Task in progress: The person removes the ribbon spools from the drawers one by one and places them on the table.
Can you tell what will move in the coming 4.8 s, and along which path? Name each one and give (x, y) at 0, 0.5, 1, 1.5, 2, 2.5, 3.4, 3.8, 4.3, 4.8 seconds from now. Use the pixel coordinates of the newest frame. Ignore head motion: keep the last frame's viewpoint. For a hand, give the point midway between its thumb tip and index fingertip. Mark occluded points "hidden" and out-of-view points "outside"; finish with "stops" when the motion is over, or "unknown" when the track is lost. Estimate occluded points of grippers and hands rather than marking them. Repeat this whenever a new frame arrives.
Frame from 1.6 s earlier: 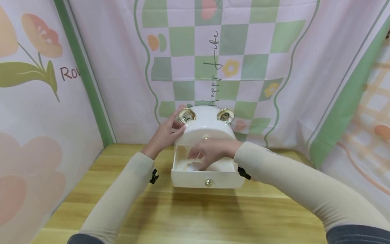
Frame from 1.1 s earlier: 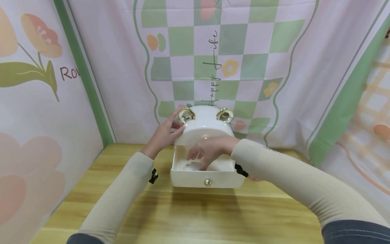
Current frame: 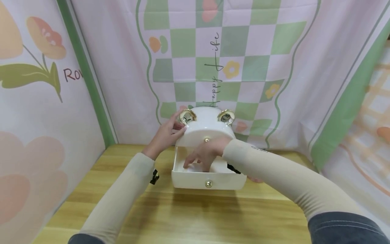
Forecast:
cream ribbon spool: (194, 168) (194, 168) (193, 168) (191, 166) (193, 161) (197, 157) (220, 152) (240, 155) (262, 162) (275, 167)
right hand: (203, 171) (202, 170) (201, 170) (198, 168) (202, 162) (205, 157) (228, 152) (249, 156) (271, 162) (282, 166)

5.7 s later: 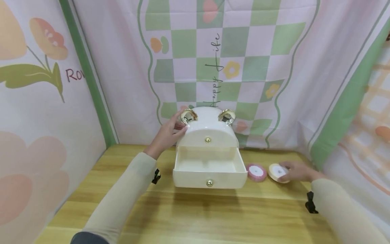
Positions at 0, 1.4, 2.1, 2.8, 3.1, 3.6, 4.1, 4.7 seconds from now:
right hand: (288, 172) (289, 169) (284, 165) (267, 161) (261, 161) (252, 162) (238, 170) (226, 186)

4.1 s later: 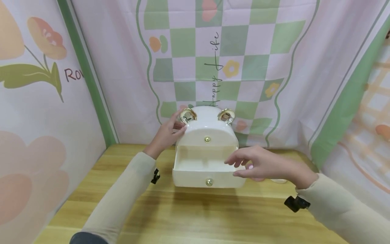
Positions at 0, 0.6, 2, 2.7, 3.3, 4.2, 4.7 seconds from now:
white rectangular drawer with gold knob: (209, 178) (209, 178) (208, 177) (208, 170) (208, 162) (207, 156) (207, 154)
right hand: (237, 170) (226, 185) (216, 183) (215, 175) (215, 165) (214, 158) (214, 156)

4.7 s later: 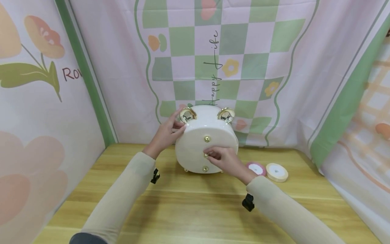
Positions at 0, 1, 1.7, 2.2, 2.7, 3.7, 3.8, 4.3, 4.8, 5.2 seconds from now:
white rounded drawer with gold knob: (205, 168) (205, 168) (205, 168) (205, 168) (206, 168) (206, 168) (206, 168) (205, 170) (206, 175) (206, 178)
right hand: (213, 156) (218, 159) (215, 168) (213, 171) (212, 170) (211, 169) (211, 169) (211, 172) (211, 178) (212, 182)

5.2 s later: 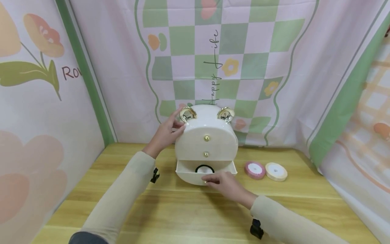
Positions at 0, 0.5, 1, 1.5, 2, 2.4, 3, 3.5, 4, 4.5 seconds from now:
white rounded drawer with gold knob: (206, 177) (206, 181) (206, 185) (207, 188) stops
right hand: (212, 182) (213, 187) (212, 192) (213, 196) (213, 199) (215, 199) (219, 190) (223, 179) (218, 179) (215, 180)

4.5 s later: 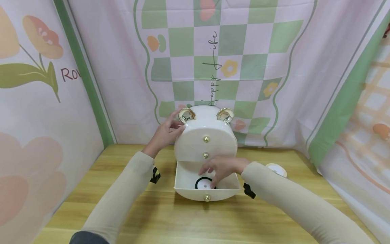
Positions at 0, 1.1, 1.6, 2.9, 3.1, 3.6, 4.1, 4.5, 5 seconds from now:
dark green ribbon spool: (205, 185) (206, 185) (205, 185) (209, 178) (211, 178) (217, 175) (228, 174) (236, 171) (250, 171)
right hand: (214, 181) (214, 185) (213, 183) (217, 178) (218, 178) (223, 175) (235, 174) (243, 170) (255, 171)

